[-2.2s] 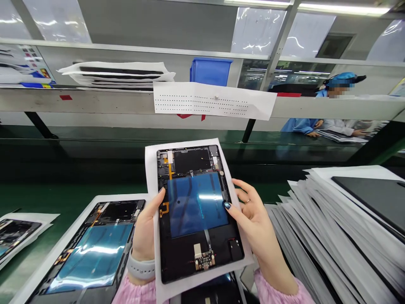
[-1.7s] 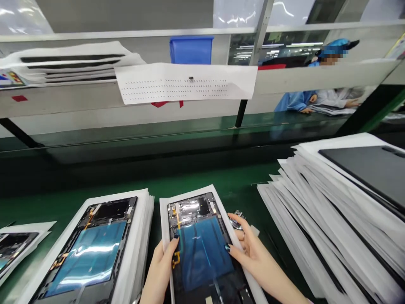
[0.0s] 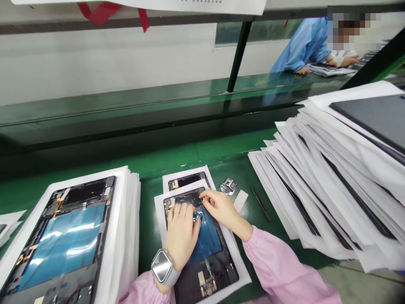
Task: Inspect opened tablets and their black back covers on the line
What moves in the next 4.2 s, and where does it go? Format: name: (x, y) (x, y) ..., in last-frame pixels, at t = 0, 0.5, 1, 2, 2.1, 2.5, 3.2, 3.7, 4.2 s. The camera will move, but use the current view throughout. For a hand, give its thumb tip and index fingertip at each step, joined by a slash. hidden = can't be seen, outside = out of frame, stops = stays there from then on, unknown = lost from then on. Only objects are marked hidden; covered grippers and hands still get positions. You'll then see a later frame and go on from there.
blue protective film: (199, 237) (202, 240) (195, 251) (194, 248) (192, 249) stops
black flat ribbon cable: hidden hidden (211, 234) (203, 247) (202, 246) (199, 243) stops
left hand: (195, 215)/(197, 215) (200, 213)/(203, 219) (188, 228)/(184, 235) (193, 231)/(198, 233) (190, 232)/(196, 233) (190, 231)/(199, 235) (198, 237)/(196, 237) (193, 234)/(193, 240) (194, 233)/(196, 239)
right hand: (206, 199)/(198, 200) (203, 199)/(200, 198) (205, 199)/(200, 200) (210, 236)/(202, 245) (207, 236)/(200, 243) (199, 230)/(198, 231) (203, 242)/(198, 239) (198, 235)/(197, 237) (197, 234)/(196, 235)

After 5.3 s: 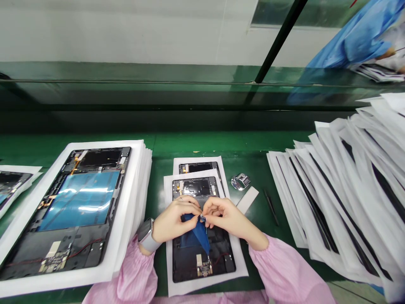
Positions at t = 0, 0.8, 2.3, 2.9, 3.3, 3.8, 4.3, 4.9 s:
left hand: (199, 217)/(203, 223) (200, 215)/(204, 222) (198, 211)/(203, 214) (198, 212)/(201, 218) (199, 213)/(203, 220) (198, 211)/(201, 217) (201, 215)/(205, 216) (195, 210)/(204, 215)
right hand: (202, 219)/(204, 217) (200, 219)/(205, 216) (201, 213)/(206, 211) (205, 214)/(205, 218) (206, 214)/(205, 219) (207, 219)/(205, 221) (205, 211)/(208, 207) (203, 209)/(199, 213)

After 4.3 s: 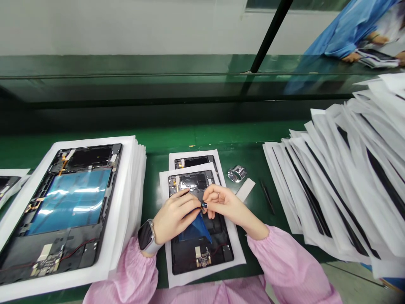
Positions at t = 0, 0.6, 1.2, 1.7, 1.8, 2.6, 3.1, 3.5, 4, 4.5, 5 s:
blue protective film: (196, 226) (198, 225) (199, 224) (196, 226) (195, 226) (194, 224) (193, 225) (194, 223) (193, 223) (189, 210) (182, 213)
black flat ribbon cable: (204, 219) (207, 220) (210, 218) (207, 223) (207, 223) (203, 220) (204, 222) (204, 220) (203, 213) (210, 223) (213, 226)
thin white backing strip: hidden hidden (206, 210) (223, 234) (226, 236) (242, 235) (274, 184) (263, 182) stops
left hand: (198, 209)/(202, 210) (192, 205)/(200, 208) (191, 207)/(200, 213) (191, 205)/(198, 209) (191, 206)/(198, 208) (187, 202)/(193, 205) (187, 204)/(194, 206) (188, 202)/(194, 205) (190, 208)/(197, 204) (195, 224)/(200, 218) (184, 230)/(202, 224)
right hand: (201, 204)/(205, 201) (200, 203)/(196, 207) (215, 203)/(219, 208) (246, 237)/(252, 244) (250, 236)/(256, 244) (262, 234)/(270, 242) (281, 193)/(280, 192) (240, 204)/(238, 204) (205, 203)/(202, 199) (206, 206)/(207, 210) (211, 209)/(209, 212)

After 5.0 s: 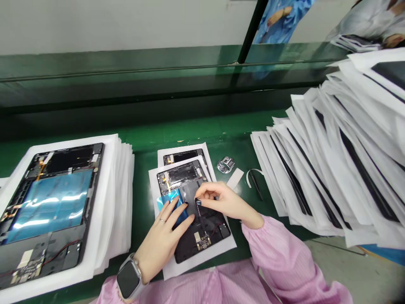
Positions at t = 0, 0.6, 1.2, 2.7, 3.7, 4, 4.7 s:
black flat ribbon cable: (200, 217) (199, 211) (199, 209) (198, 208) (198, 216) (196, 220) (196, 220)
left hand: (174, 224)/(192, 217) (186, 239)/(204, 230) (189, 237)/(206, 229) (192, 228)/(200, 214) (191, 238)/(200, 222) (190, 239)/(200, 223) (191, 240)/(203, 225)
right hand: (198, 201)/(196, 203) (196, 194)/(191, 197) (197, 193)/(193, 196) (196, 193)/(194, 197) (198, 203)/(203, 210) (198, 209)/(202, 216) (196, 209)/(200, 216)

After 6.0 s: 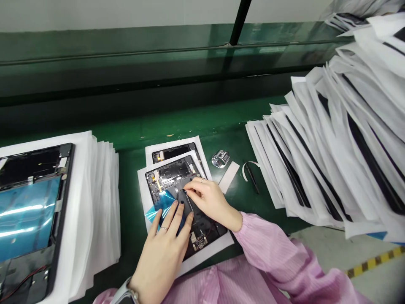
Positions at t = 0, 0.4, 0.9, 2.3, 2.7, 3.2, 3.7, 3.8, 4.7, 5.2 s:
black flat ribbon cable: (191, 208) (191, 208) (191, 206) (206, 244) (194, 211) (193, 208) stops
left hand: (184, 231)/(193, 215) (189, 228)/(192, 212) (190, 227)/(192, 208) (189, 227)/(187, 206) (187, 231)/(189, 212) (180, 246)/(200, 231) (182, 246)/(200, 230) (183, 246)/(201, 229) (193, 244)/(202, 225) (190, 242)/(199, 222)
right hand: (188, 189)/(182, 194) (189, 189)/(183, 193) (189, 189)/(184, 193) (215, 239)/(210, 254) (196, 195)/(192, 202) (188, 188)/(185, 193) (186, 187)/(183, 192) stops

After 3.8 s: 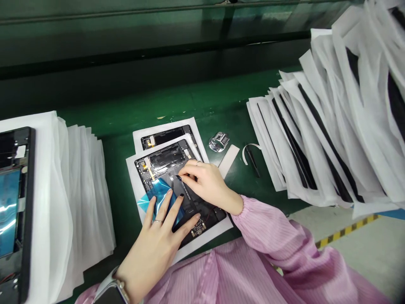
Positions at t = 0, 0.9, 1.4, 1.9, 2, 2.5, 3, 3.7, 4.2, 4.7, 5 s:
left hand: (181, 234)/(199, 216) (191, 232)/(200, 212) (188, 230)/(197, 209) (186, 227)/(195, 209) (186, 227)/(194, 208) (184, 226)/(194, 207) (184, 226)/(193, 207) (188, 221)/(192, 199) (189, 215)/(188, 195) (192, 214)/(188, 195) (193, 214)/(188, 196)

